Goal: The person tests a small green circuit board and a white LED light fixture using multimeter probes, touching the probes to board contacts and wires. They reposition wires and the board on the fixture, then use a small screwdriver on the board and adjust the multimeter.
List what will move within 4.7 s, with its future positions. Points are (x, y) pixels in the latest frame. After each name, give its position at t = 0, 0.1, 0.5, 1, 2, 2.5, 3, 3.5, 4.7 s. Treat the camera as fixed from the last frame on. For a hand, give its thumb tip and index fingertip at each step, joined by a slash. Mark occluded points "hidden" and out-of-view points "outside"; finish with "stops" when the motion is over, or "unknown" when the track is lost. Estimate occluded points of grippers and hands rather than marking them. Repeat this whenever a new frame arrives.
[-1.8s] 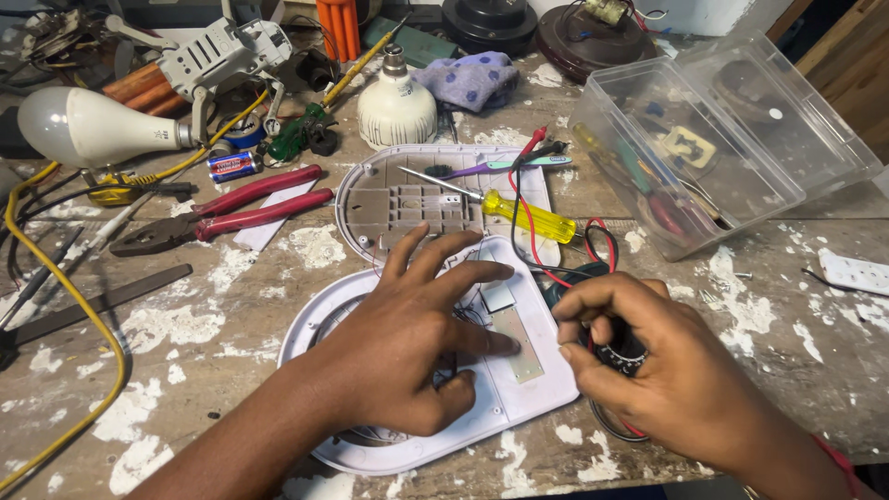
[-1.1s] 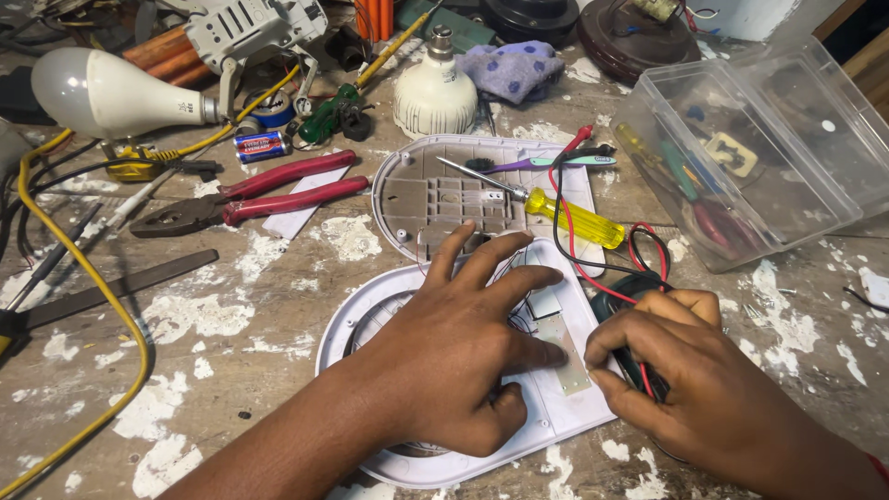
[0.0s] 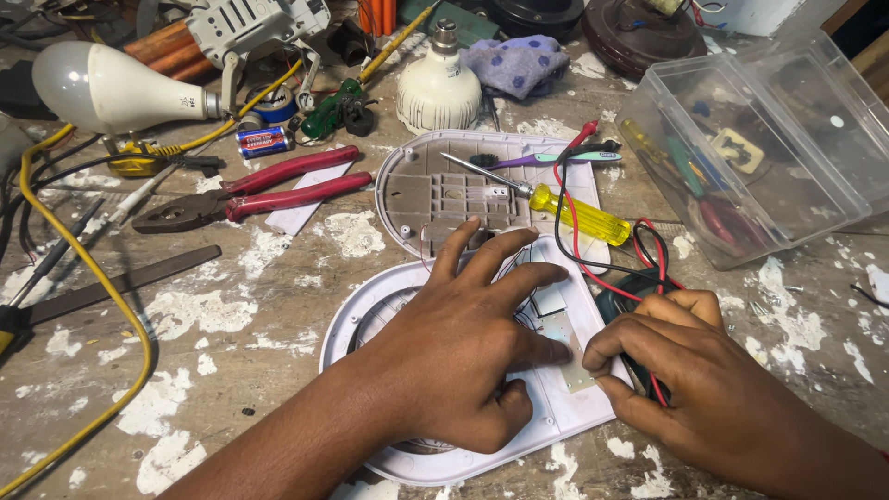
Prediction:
right hand: (605, 400)/(600, 371) (606, 402)/(600, 373) (600, 404)/(598, 382) (608, 401)/(605, 379) (599, 409)/(608, 378) (609, 405)/(606, 382) (607, 400)/(602, 378) (600, 404)/(596, 378) (626, 365)/(616, 346)

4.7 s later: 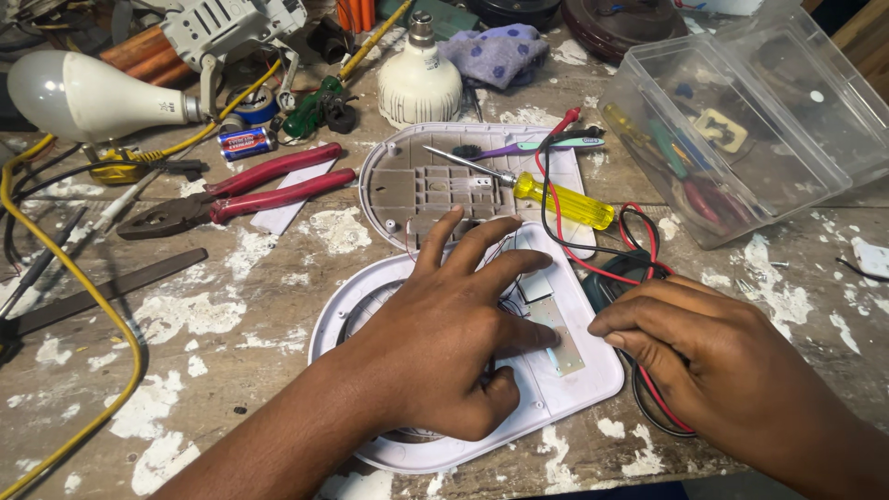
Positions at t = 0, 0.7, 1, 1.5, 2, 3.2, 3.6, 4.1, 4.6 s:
left hand: (491, 393)/(544, 345) (491, 393)/(545, 345) (492, 395)/(545, 346) (492, 399)/(545, 346) (498, 399)/(547, 350) (492, 402)/(545, 349) (489, 410)/(546, 349) (491, 406)/(544, 348) (486, 398)/(513, 358)
right hand: (618, 349)/(608, 330) (611, 376)/(595, 349) (608, 363)/(598, 353) (592, 376)/(589, 343) (593, 380)/(593, 344) (586, 376)/(588, 344) (590, 386)/(598, 359) (594, 413)/(594, 396) (582, 422)/(578, 416)

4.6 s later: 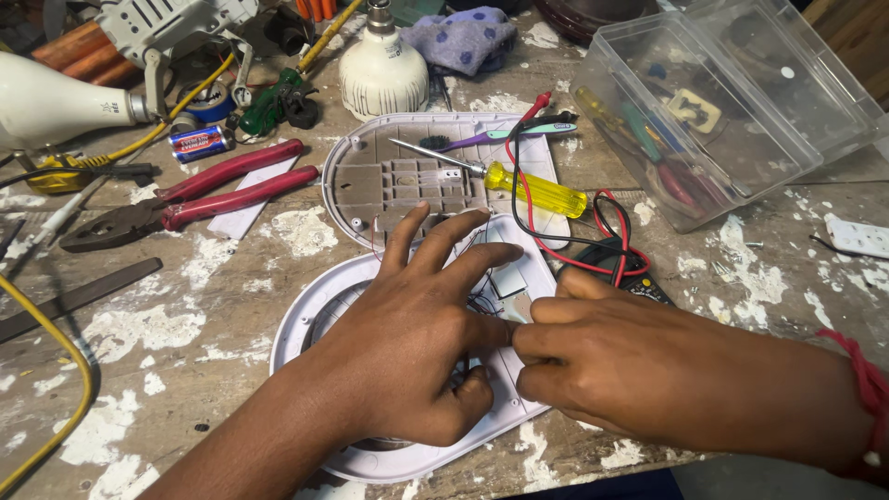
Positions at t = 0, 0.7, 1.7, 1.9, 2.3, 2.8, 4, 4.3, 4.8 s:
left hand: (466, 394)/(492, 351) (459, 390)/(517, 336) (452, 394)/(513, 337) (460, 397)/(518, 339) (470, 399)/(523, 337) (474, 397)/(519, 345) (475, 400)/(529, 339) stops
right hand: (564, 412)/(560, 406) (563, 370)/(569, 341) (575, 359)/(568, 328) (580, 368)/(578, 340) (573, 389)/(569, 366) (534, 414)/(538, 387) (566, 378)/(575, 354) (560, 380)/(562, 357) (567, 393)/(562, 365)

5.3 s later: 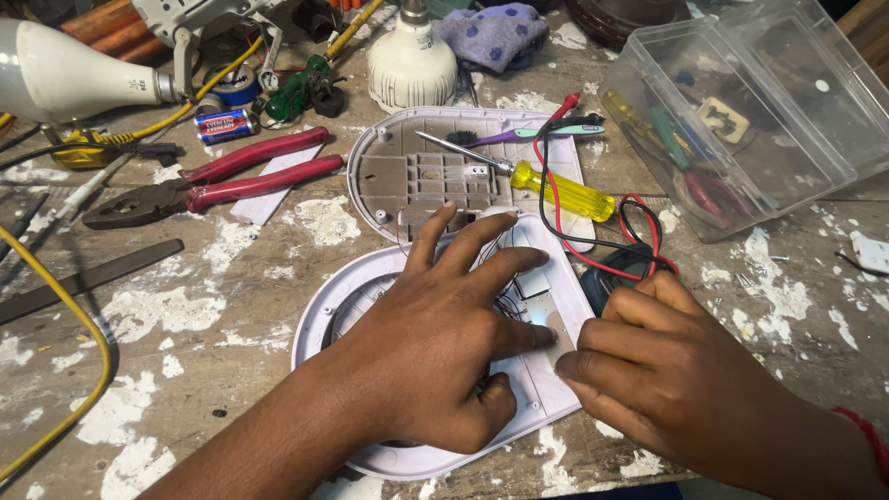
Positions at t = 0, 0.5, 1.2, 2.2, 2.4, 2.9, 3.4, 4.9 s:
left hand: (491, 402)/(540, 342) (489, 402)/(536, 345) (486, 402)/(537, 344) (483, 400)/(540, 342) (482, 399)/(539, 341) (483, 400)/(543, 339) (482, 400)/(539, 339) (474, 397)/(522, 345)
right hand: (578, 400)/(574, 372) (567, 392)/(576, 375) (559, 392)/(577, 372) (552, 388)/(567, 370) (554, 387)/(565, 366) (572, 389)/(562, 365) (646, 238)/(648, 217) (674, 125)/(665, 114)

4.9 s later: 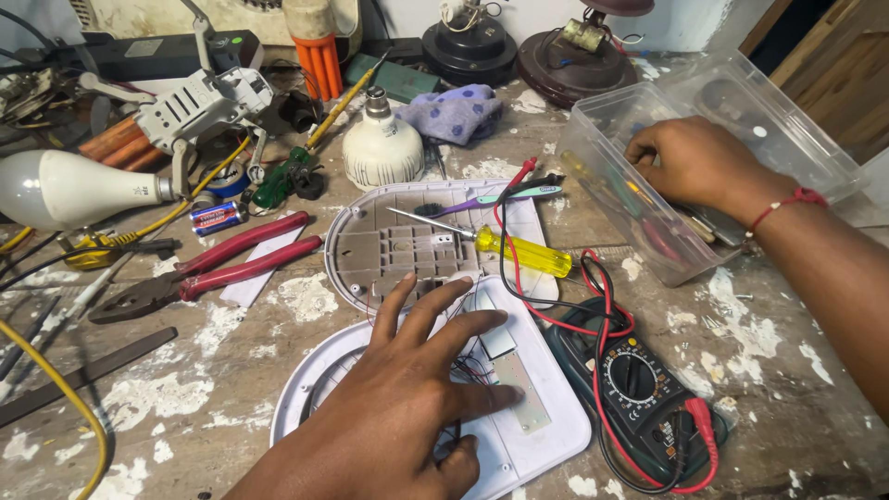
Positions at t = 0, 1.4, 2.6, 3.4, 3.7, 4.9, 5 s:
blue-handled cutting pliers: hidden hidden hidden (595, 165) (634, 190) (624, 178) (626, 186)
left hand: (459, 457)/(504, 400) (436, 451)/(497, 407) (436, 426)/(486, 382) (439, 416)/(488, 371) (436, 413)/(486, 372) (460, 400)/(484, 389) (459, 396)/(486, 385)
right hand: (642, 169)/(633, 158) (655, 193)/(646, 185) (624, 186)/(622, 176) (598, 211)/(590, 186) (600, 187)/(604, 178) (588, 173)/(603, 183) (590, 157)/(594, 177)

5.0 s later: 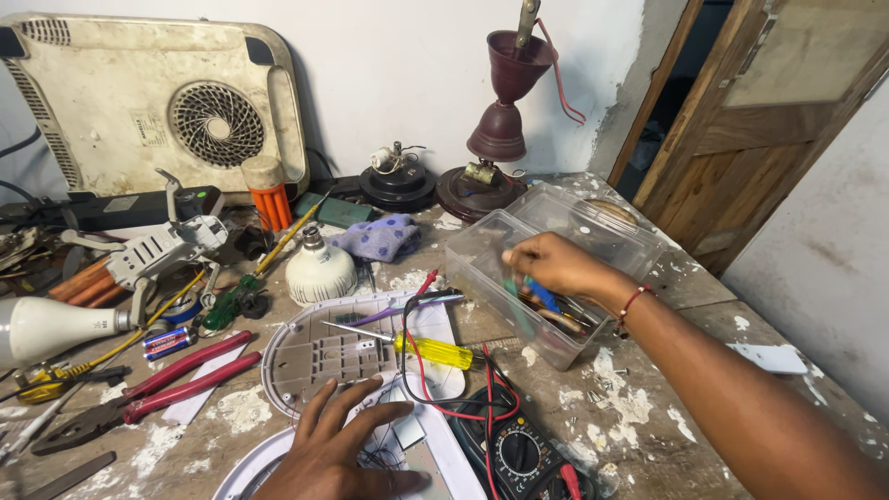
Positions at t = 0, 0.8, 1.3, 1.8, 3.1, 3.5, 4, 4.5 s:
small amber screwdriver: hidden hidden (511, 224) (510, 251) (484, 418) (469, 448) stops
blue-handled cutting pliers: (533, 286) (551, 308) (551, 308) (551, 308) hidden hidden hidden hidden
left hand: outside/(424, 486) (393, 487)/(410, 472) (394, 491)/(415, 475) (384, 486)/(416, 474) outside/(428, 486) outside/(430, 495) stops
right hand: (507, 262)/(515, 277) (524, 287)/(530, 281) (508, 235)/(521, 228) (525, 218)/(523, 229) (501, 409)/(487, 378) (481, 440)/(473, 416) (480, 438)/(470, 419) (481, 454)/(470, 426)

